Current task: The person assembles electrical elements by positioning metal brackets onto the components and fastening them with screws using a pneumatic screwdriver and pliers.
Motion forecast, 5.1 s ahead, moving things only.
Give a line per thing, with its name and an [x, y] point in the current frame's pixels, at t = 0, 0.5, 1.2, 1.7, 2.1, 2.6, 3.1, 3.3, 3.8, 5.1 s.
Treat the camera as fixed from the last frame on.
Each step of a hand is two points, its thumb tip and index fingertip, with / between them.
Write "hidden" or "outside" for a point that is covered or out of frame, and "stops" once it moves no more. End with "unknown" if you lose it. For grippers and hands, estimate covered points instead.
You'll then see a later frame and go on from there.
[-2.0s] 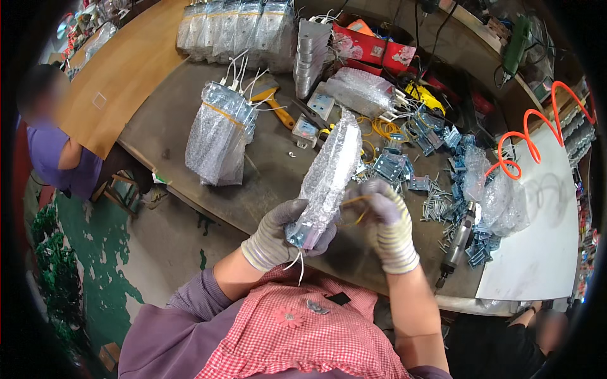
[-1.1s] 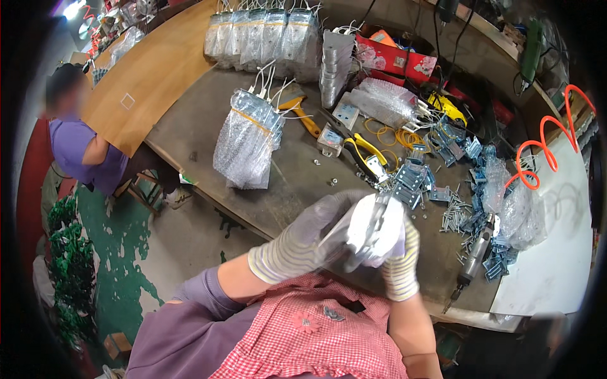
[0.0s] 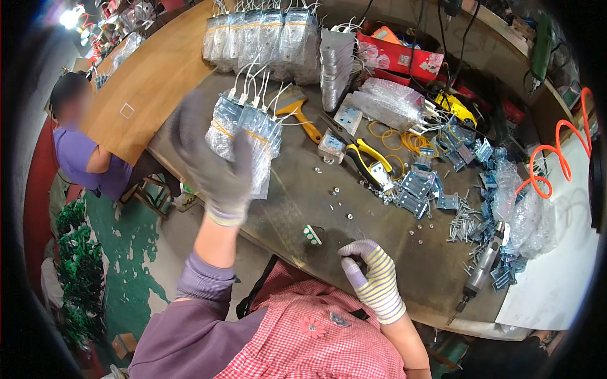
bubble-wrapped heating element: hidden [396, 103] [393, 232] [376, 246] [361, 263] [350, 269] [367, 280] [365, 288] [360, 256] [368, 284]
metal bracket: hidden hidden hidden hidden [433, 236] [406, 258] [390, 248] [386, 261] [374, 218] [392, 246]
left hand: [267, 132]/[235, 95] [401, 113]/[404, 98] [380, 247]/[384, 215] [387, 254]/[395, 238] [374, 253]/[379, 243] [361, 257]/[367, 244] [380, 275]/[383, 271] [374, 268]/[381, 273] [364, 220]/[379, 232] [379, 256]/[389, 265]
right hand: [350, 260]/[348, 253] [352, 259]/[349, 251] [396, 249]/[406, 228] [455, 234]/[455, 227] [445, 245]/[452, 226] [419, 259]/[428, 246] [400, 249]/[408, 243] [413, 260]/[420, 251] [456, 243]/[450, 231] [398, 265]/[404, 251]

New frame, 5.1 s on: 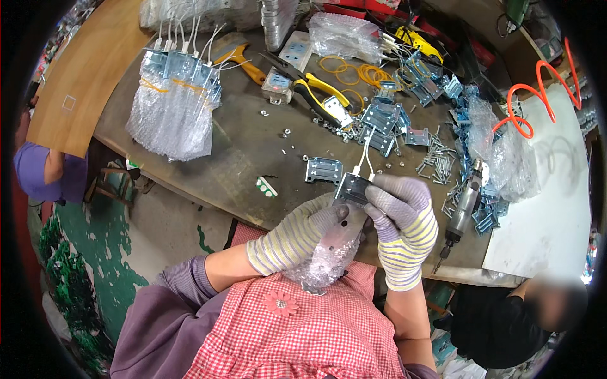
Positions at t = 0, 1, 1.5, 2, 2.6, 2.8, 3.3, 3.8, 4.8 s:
bubble-wrapped heating element: [336, 237] [335, 243] [363, 227] [377, 229] [350, 234] [342, 233] [323, 239] stops
metal bracket: [356, 189] [356, 190] [385, 178] hidden hidden hidden [343, 183] stops
metal bracket: [323, 171] [323, 171] [323, 171] [340, 162] [352, 181] [344, 177] [327, 182] hidden hidden
pneumatic screwdriver: [463, 210] [463, 210] [463, 210] [463, 210] [463, 210] [463, 210] [463, 210] [473, 216] [419, 217]
left hand: [342, 202]/[357, 211] [346, 213]/[357, 211] [380, 223]/[384, 182] [329, 165]/[326, 148] [336, 177]/[339, 161] [334, 172]/[337, 151] [314, 223]/[342, 188] [316, 221]/[342, 190] [320, 207]/[340, 186]
right hand: [366, 211]/[371, 194] [356, 207]/[362, 197] [350, 238]/[381, 192] [375, 242]/[400, 192] [352, 252]/[342, 206] [339, 251]/[338, 202] [341, 249]/[372, 195] [462, 225]/[482, 202] [439, 212]/[438, 198]

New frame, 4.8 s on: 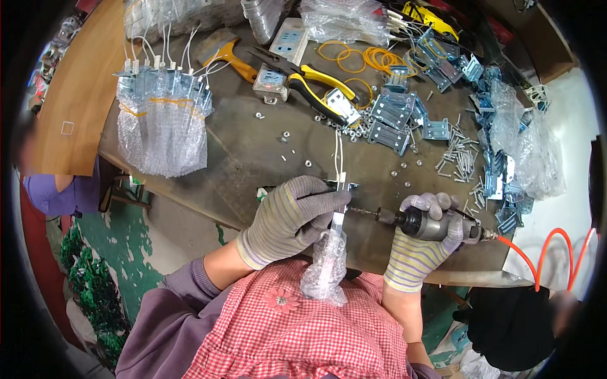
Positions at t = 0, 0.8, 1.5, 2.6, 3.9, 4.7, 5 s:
left hand: [326, 217]/[348, 194] [300, 163]/[304, 153] [297, 180]/[303, 169] [336, 236]/[340, 224] [326, 208]/[327, 199] [321, 208]/[320, 198] [324, 212]/[318, 198]

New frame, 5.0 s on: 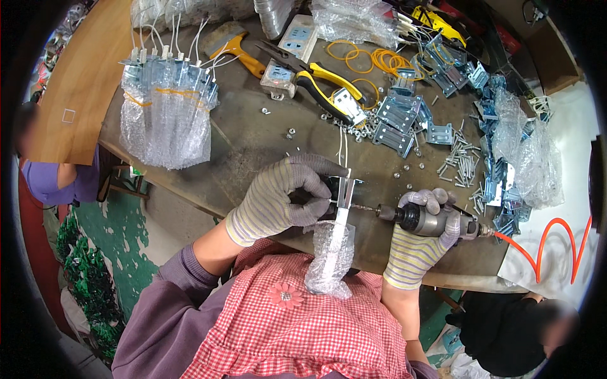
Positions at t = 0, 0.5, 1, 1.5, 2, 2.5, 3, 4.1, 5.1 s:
left hand: [327, 210]/[322, 196] [326, 208]/[320, 199] [326, 208]/[321, 198] [334, 217]/[327, 202] [352, 222]/[325, 204] [346, 235]/[316, 201] [283, 151]/[293, 132] [311, 210]/[309, 201] [311, 211]/[312, 201]
right hand: [457, 216]/[456, 198] [456, 217]/[456, 200] [454, 218]/[455, 196] [455, 216]/[456, 183] [454, 217]/[456, 191] [446, 216]/[446, 191] [444, 213]/[445, 189] [450, 212]/[449, 189] [446, 207]/[445, 182]

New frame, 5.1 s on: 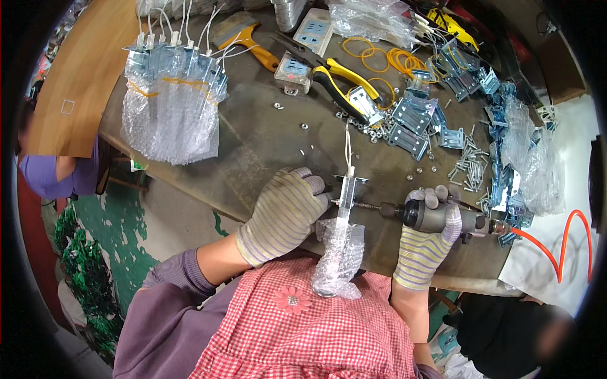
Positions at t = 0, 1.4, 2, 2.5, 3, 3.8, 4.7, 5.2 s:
yellow and black pliers: [330, 75] [265, 154] [284, 186] [310, 173] [294, 150] [294, 198] [275, 175] [269, 154]
left hand: [321, 211]/[322, 200] [312, 177]/[297, 110] [328, 199]/[310, 127] [357, 194]/[343, 120] [334, 154]/[345, 119] [340, 203]/[321, 123] [321, 167]/[331, 126] [316, 161]/[320, 114]

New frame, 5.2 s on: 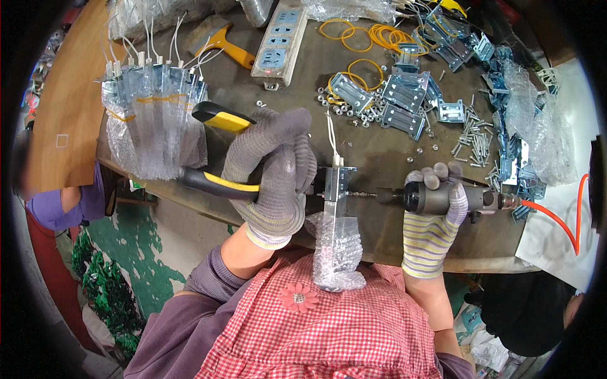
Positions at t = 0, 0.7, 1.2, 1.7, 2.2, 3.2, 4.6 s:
bubble-wrapped heating element: [335, 232] [335, 232] [335, 232] [320, 129] [369, 205] [308, 143] [277, 120]
pneumatic screwdriver: [446, 199] [441, 195] [446, 197] [508, 190] [508, 197] stops
yellow and black pliers: [249, 159] [238, 162] [253, 127] stops
left hand: [296, 160]/[293, 109] [278, 160]/[271, 100] [311, 170]/[324, 151] [352, 186]/[351, 139] [335, 210]/[356, 184] [265, 179]/[309, 159] [233, 176]/[269, 168]
right hand: [460, 188]/[455, 161] [453, 183]/[446, 153] [450, 178]/[442, 150] [507, 178]/[519, 171] [425, 102]/[431, 72] [349, 156]/[347, 146] [411, 237]/[372, 175]

